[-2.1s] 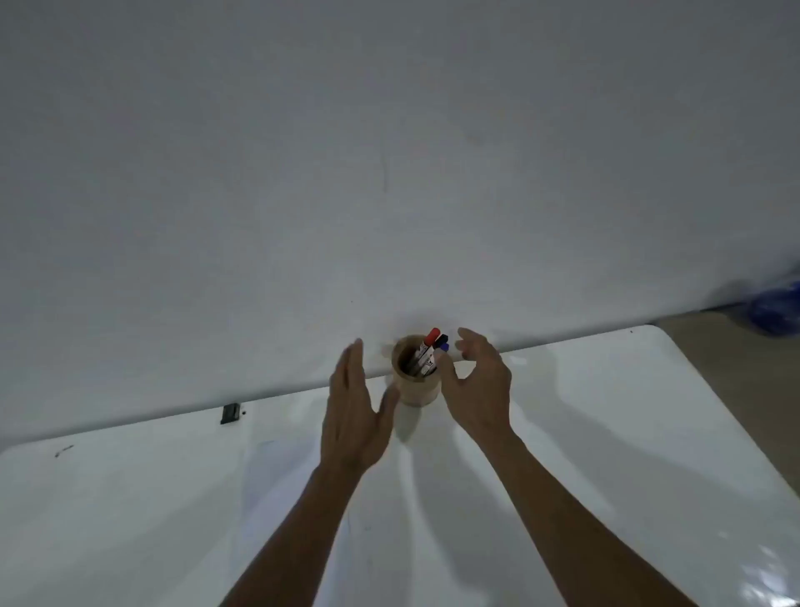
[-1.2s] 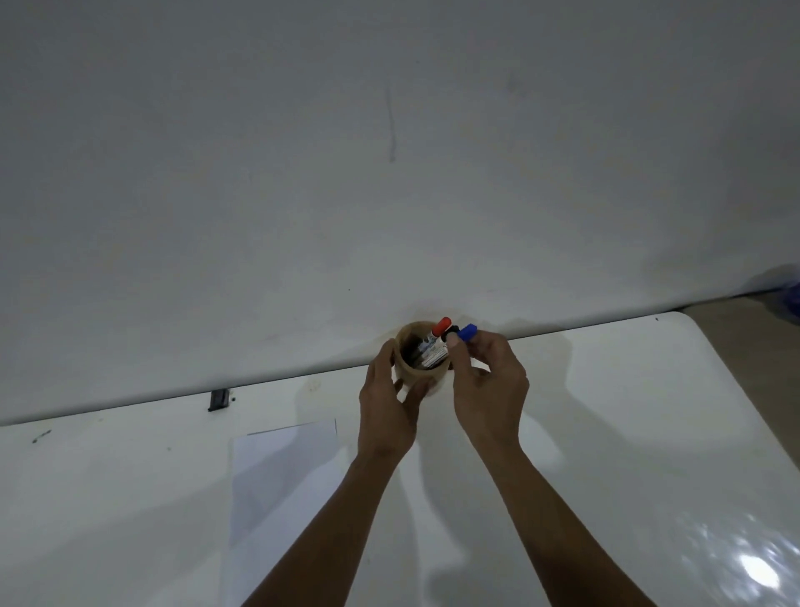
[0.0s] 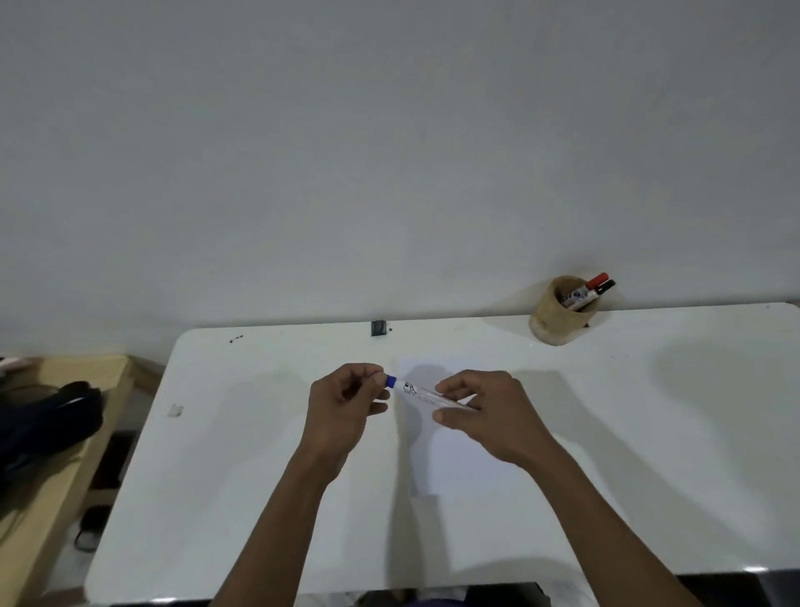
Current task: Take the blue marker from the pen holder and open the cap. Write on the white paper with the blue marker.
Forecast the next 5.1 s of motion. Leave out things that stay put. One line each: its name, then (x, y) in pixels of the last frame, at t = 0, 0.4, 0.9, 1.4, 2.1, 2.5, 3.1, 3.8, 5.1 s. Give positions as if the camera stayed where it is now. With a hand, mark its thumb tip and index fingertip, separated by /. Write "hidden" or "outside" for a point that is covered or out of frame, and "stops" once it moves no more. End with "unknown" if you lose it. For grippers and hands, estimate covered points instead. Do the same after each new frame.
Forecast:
blue marker: (431, 397) (436, 364) (488, 348) (485, 358) (483, 361) (441, 351) (439, 356) (440, 357) (431, 322)
blue marker cap: (389, 380) (381, 381) (373, 363) (368, 351) (369, 353) (369, 353) (369, 353) (369, 353) (366, 318)
left hand: (379, 381)/(384, 379) (386, 386)/(389, 384) (387, 395)/(387, 410) (365, 359)/(366, 362) (414, 403)/(404, 382) (417, 407)/(401, 384) (405, 403)/(398, 382) (406, 404)/(398, 382) (356, 315)/(375, 321)
right hand: (436, 415)/(438, 394) (415, 362)/(415, 361) (474, 347)/(468, 350) (467, 358)/(466, 362) (450, 361)/(456, 358) (411, 358)/(421, 356) (408, 356)/(422, 361) (409, 363)/(424, 365) (394, 318)/(403, 321)

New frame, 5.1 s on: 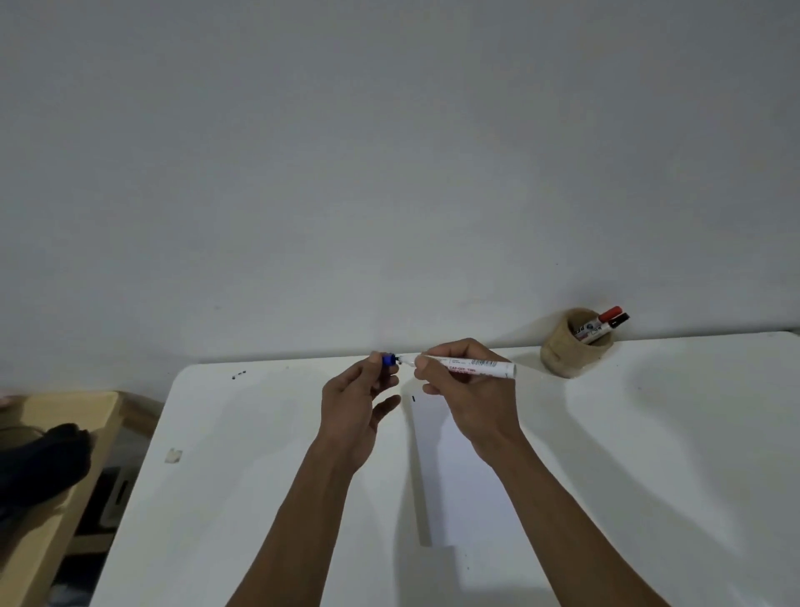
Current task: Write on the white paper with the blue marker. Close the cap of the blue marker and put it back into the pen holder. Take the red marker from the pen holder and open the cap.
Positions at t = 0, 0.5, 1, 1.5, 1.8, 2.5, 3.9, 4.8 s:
blue marker: (460, 365) (465, 385) (503, 395) (607, 401) (686, 342) (614, 336) (602, 336) (602, 336)
blue marker cap: (389, 360) (403, 381) (448, 384) (611, 351) (726, 313) (634, 324) (619, 323) (619, 323)
red marker: (594, 325) (594, 325) (594, 325) (594, 325) (594, 325) (594, 325) (665, 274) (482, 381)
red marker cap: (610, 314) (610, 314) (610, 314) (610, 314) (610, 314) (610, 314) (707, 253) (442, 364)
left hand: (378, 358)/(398, 364) (395, 374)/(417, 384) (438, 377)/(449, 377) (606, 347)/(606, 339) (610, 360)/(581, 336) (611, 359)/(584, 324) (605, 361)/(572, 327) (438, 358)/(442, 357)
right hand: (422, 363)/(431, 365) (422, 379)/(431, 383) (509, 384)/(508, 390) (599, 389)/(603, 353) (688, 335)/(732, 296) (619, 333)/(633, 310) (712, 247)/(712, 252) (485, 396)/(492, 381)

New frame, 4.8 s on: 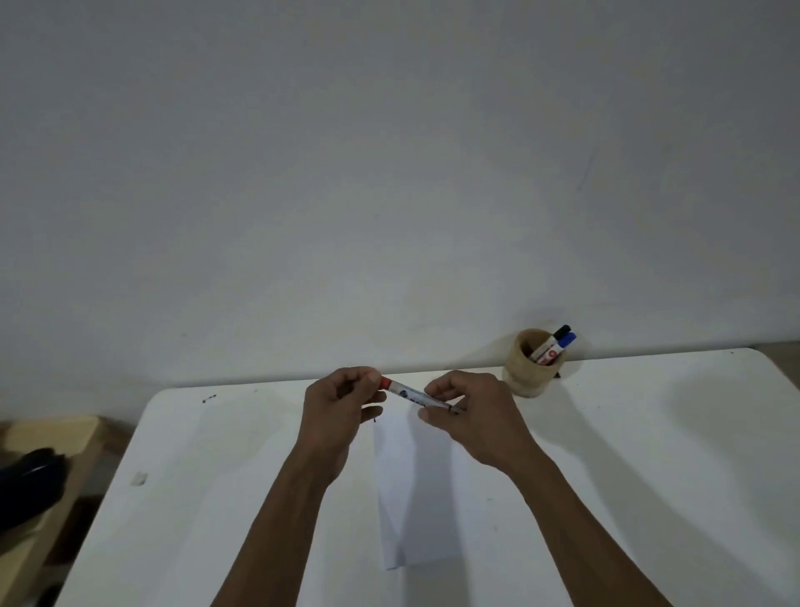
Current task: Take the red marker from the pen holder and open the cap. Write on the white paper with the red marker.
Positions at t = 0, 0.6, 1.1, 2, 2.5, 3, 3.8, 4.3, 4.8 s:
red marker: (421, 398) (422, 385) (474, 366) (453, 413) (429, 409) (417, 408) (415, 407) (415, 407) (429, 402)
red marker cap: (384, 382) hidden hidden (350, 414) stops
left hand: (375, 377)/(380, 375) (374, 403)/(373, 429) (340, 414)/(347, 427) (346, 422)/(333, 407) (381, 467)/(374, 444) stops
right hand: (420, 413)/(427, 399) (398, 380)/(393, 393) (455, 360)/(456, 364) (422, 415)/(437, 412) (399, 419)/(404, 412) (389, 411)/(400, 417) (386, 410)/(399, 418) (386, 412)/(401, 416) (396, 402)/(405, 400)

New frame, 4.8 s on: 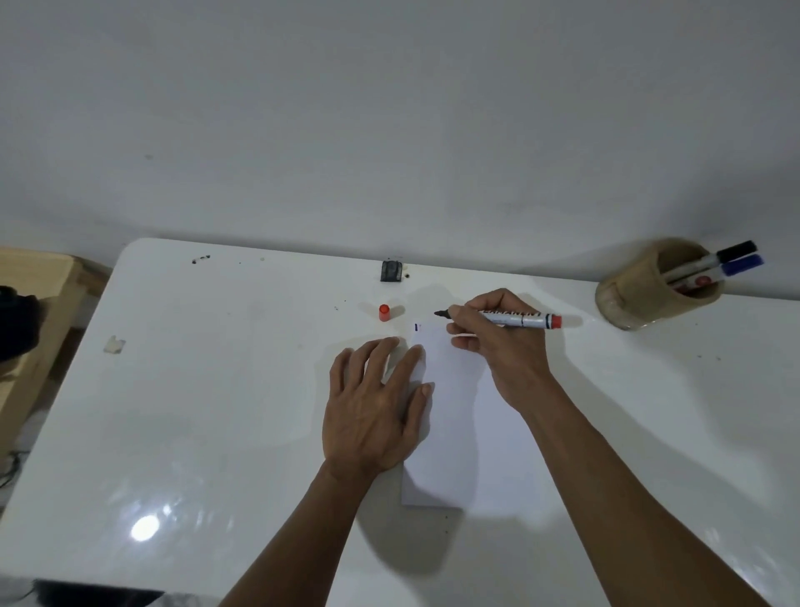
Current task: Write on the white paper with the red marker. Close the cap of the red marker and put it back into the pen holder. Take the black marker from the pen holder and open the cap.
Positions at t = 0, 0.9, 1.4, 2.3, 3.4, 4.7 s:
red marker: (501, 319) (537, 317) (506, 329) (691, 350) (734, 275) hidden
red marker cap: (384, 312) (407, 295) (406, 306) (683, 262) (762, 257) hidden
black marker: (701, 263) (701, 263) (701, 263) (701, 263) (701, 263) (743, 211)
left hand: (423, 384)/(410, 350) (394, 284)/(405, 287) (391, 294)/(410, 296) (693, 264)/(696, 230) (702, 314)/(667, 260) (646, 280)/(651, 269)
right hand: (453, 311)/(468, 311) (480, 301)/(494, 304) (438, 307)/(454, 320) (663, 333)/(692, 278) (727, 270)/(773, 243) outside

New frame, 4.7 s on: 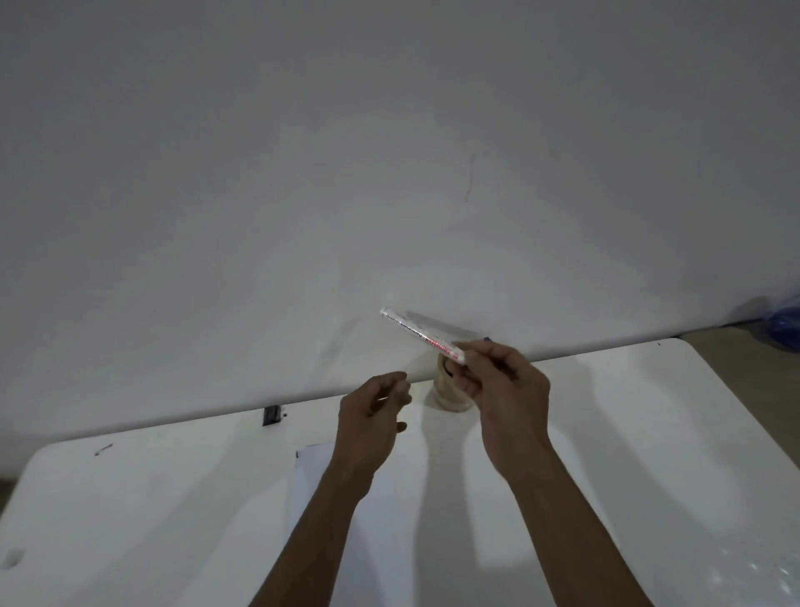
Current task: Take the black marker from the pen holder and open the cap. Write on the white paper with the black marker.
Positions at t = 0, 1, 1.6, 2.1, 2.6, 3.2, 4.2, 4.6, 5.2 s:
black marker: (428, 338) (285, 443) (330, 428) (380, 436) (385, 439) (346, 443) (345, 446) (341, 446) (356, 436)
black marker cap: hidden (223, 473) (273, 456) (249, 452) (260, 449) stops
left hand: (405, 387)/(409, 378) (225, 482)/(233, 467) (268, 456)/(274, 467) (259, 451)/(257, 451) (263, 458)/(240, 444) (306, 508)/(302, 482) (302, 508)/(299, 480) stops
right hand: (465, 357)/(468, 350) (242, 453)/(254, 445) (301, 435)/(295, 442) (347, 440)/(355, 438) (350, 446)/(356, 436) (314, 454)/(321, 448) (316, 451)/(329, 456) (309, 452)/(322, 456) (321, 441)/(332, 437)

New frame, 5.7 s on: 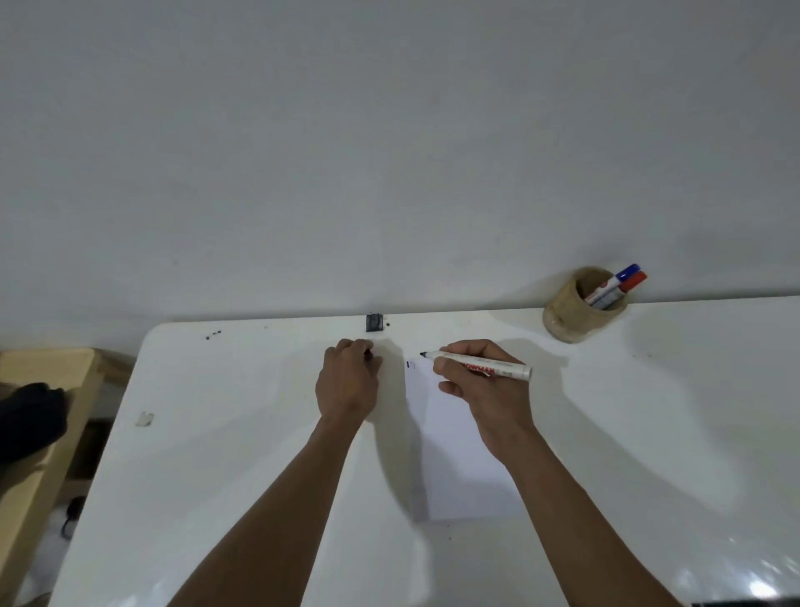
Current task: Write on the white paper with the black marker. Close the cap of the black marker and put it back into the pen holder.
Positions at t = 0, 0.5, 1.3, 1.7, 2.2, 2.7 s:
black marker: (479, 364) (458, 340) (469, 349) (512, 334) (693, 283) (666, 276)
black marker cap: (369, 354) (373, 335) (395, 343) (457, 310) (748, 244) (701, 252)
left hand: (371, 354)/(368, 344) (364, 326)/(379, 330) (392, 341)/(390, 327) (452, 305)/(451, 292) (598, 298)/(574, 271) (617, 327)/(571, 285)
right hand: (437, 366)/(449, 358) (412, 330)/(424, 333) (424, 331)/(423, 342) (513, 344)/(528, 333) (685, 282)/(768, 217) (658, 280)/(707, 235)

